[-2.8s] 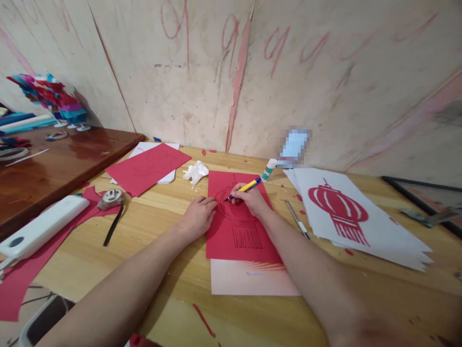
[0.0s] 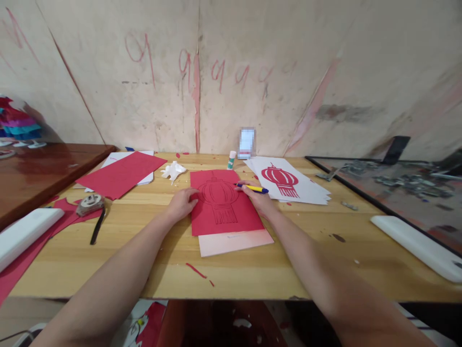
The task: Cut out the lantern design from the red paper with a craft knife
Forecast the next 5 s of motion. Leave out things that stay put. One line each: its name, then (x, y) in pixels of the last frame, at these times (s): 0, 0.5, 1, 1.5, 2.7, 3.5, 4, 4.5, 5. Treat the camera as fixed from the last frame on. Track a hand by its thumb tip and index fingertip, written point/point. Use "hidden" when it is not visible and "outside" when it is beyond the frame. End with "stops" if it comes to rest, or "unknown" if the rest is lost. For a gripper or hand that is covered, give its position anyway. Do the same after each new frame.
yellow and blue craft knife: (252, 188) (251, 190) (256, 189) (252, 176) (226, 182) stops
right hand: (241, 185)/(239, 184) (239, 188)/(237, 186) (243, 187)/(241, 186) (235, 176)/(235, 175) (214, 182)/(216, 184) stops

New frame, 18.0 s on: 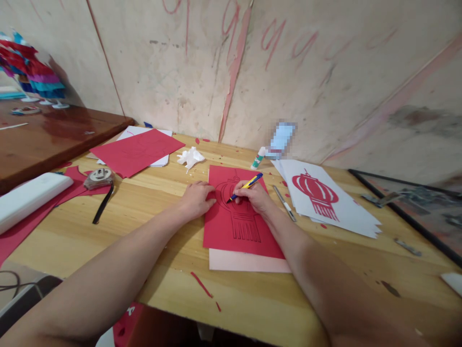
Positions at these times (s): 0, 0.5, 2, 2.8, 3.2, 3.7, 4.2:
yellow and blue craft knife: (245, 187) (246, 187) (245, 188) (246, 189) (246, 188) (255, 180) (259, 179)
right hand: (235, 192)/(236, 193) (235, 193)/(236, 194) (236, 194)/(237, 196) (236, 194)/(238, 196) (237, 194)/(238, 196) (245, 181)/(246, 181) (244, 176)/(247, 178)

